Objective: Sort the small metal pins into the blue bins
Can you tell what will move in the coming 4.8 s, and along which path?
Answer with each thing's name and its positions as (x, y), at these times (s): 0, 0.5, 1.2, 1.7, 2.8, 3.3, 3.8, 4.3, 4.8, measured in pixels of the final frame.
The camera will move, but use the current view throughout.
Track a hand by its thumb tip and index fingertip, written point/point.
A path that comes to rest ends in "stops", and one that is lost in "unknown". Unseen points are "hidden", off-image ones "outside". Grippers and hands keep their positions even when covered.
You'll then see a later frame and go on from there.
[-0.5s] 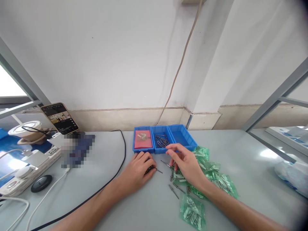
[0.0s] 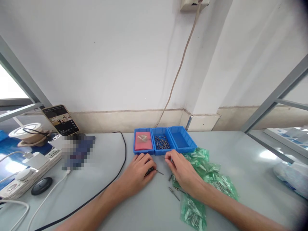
small metal pin: (167, 159) (173, 152) (168, 150) (167, 150) hidden hidden hidden hidden hidden
small metal pin: hidden hidden hidden hidden hidden hidden hidden (168, 163) (169, 154)
right hand: (168, 159)/(167, 163) (172, 153)/(168, 153) (170, 150)/(168, 153) (168, 153)/(171, 153) (171, 166)/(174, 168) (170, 164)/(172, 168) (173, 164)/(166, 164) (173, 160)/(174, 167) (175, 155)/(170, 157)

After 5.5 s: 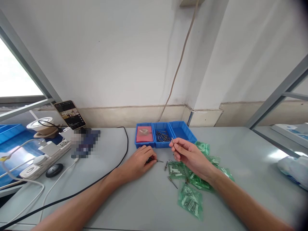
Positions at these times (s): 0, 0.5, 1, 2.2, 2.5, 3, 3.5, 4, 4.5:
small metal pin: (172, 141) (170, 140) (172, 140) (164, 152) (167, 146) (166, 150) hidden hidden hidden
small metal pin: (166, 166) (166, 166) (166, 166) (166, 166) (166, 166) (166, 166) (166, 166) (164, 168) (165, 159)
right hand: (173, 143)/(171, 146) (172, 144)/(172, 145) (173, 142)/(173, 143) (166, 152)/(166, 156) (169, 145)/(167, 147) (167, 149)/(168, 151) (175, 138)/(171, 139) (166, 166)/(166, 165) (165, 156)/(165, 161)

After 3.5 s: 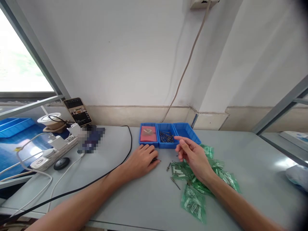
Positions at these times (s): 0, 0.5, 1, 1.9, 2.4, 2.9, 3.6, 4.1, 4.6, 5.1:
small metal pin: (169, 167) (169, 167) (170, 159) (172, 144) (179, 143) (178, 142) hidden hidden hidden hidden
right hand: (180, 139)/(175, 140) (169, 166)/(169, 165) (169, 156)/(169, 161) (173, 144)/(174, 149) (179, 137)/(184, 150) (176, 139)/(184, 151) (179, 150)/(180, 155) (183, 154)/(185, 159) (181, 154)/(182, 157) (180, 154)/(181, 156)

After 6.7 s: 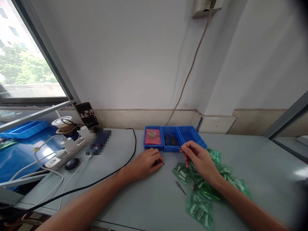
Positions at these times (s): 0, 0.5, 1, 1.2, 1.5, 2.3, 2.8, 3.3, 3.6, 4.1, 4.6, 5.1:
small metal pin: (180, 148) (186, 142) (183, 140) (183, 145) (182, 144) (176, 150) (178, 149) (180, 148) hidden hidden hidden hidden
small metal pin: (180, 187) (180, 187) (180, 187) (180, 187) (180, 187) (180, 187) (180, 187) (180, 187) (180, 187) (178, 185) (175, 169) (176, 151)
bunch of metal pins: (157, 162) (161, 163) (166, 163) (164, 165) (162, 164) (159, 163) stops
left hand: (162, 164)/(161, 164) (164, 164)/(164, 165) (170, 165)/(170, 166) (167, 165)/(167, 164) (165, 164)/(164, 165) stops
right hand: (182, 145)/(183, 152) (187, 140)/(186, 146) (182, 140)/(183, 144) (183, 142)/(183, 145) (182, 144)/(182, 149) (176, 151)/(178, 152) (177, 150)/(178, 151) (179, 147)/(184, 158) (179, 143)/(176, 143) (180, 187)/(185, 188) (178, 171)/(180, 174) (178, 152)/(174, 150)

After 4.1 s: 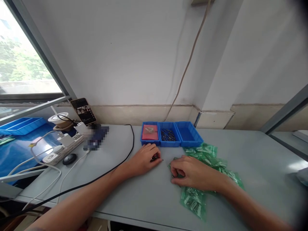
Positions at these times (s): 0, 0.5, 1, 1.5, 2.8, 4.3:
small metal pin: (173, 178) (170, 163) (172, 146) (175, 142) (177, 138) (173, 146)
right hand: (175, 180)/(179, 180) (174, 164)/(175, 167) (174, 146)/(170, 145) (175, 141)/(174, 147) (179, 138)/(177, 141) (172, 147)/(175, 149)

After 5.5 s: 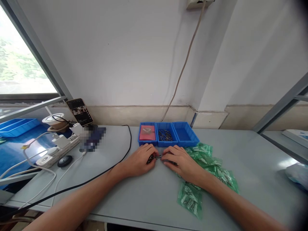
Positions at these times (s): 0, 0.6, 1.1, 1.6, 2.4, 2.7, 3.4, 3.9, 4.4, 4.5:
bunch of metal pins: (153, 157) (154, 156) (155, 159) (156, 161) (159, 163) (159, 160) (159, 158) stops
small metal pin: hidden hidden (165, 156) (168, 153) (168, 151) (169, 147) (173, 143) stops
left hand: (155, 159)/(158, 158) (156, 158)/(158, 158) (159, 162)/(161, 158) (160, 164)/(160, 164) (161, 163)/(159, 164) (158, 159)/(157, 161) (158, 157)/(163, 157) (157, 157)/(163, 156) stops
right hand: (165, 161)/(162, 163) (166, 160)/(165, 162) (168, 156)/(170, 158) (170, 151)/(173, 156) (171, 149)/(172, 152) (173, 145)/(173, 150) (175, 142)/(175, 146) (174, 141)/(176, 146) (176, 139)/(179, 143) (177, 139)/(180, 140)

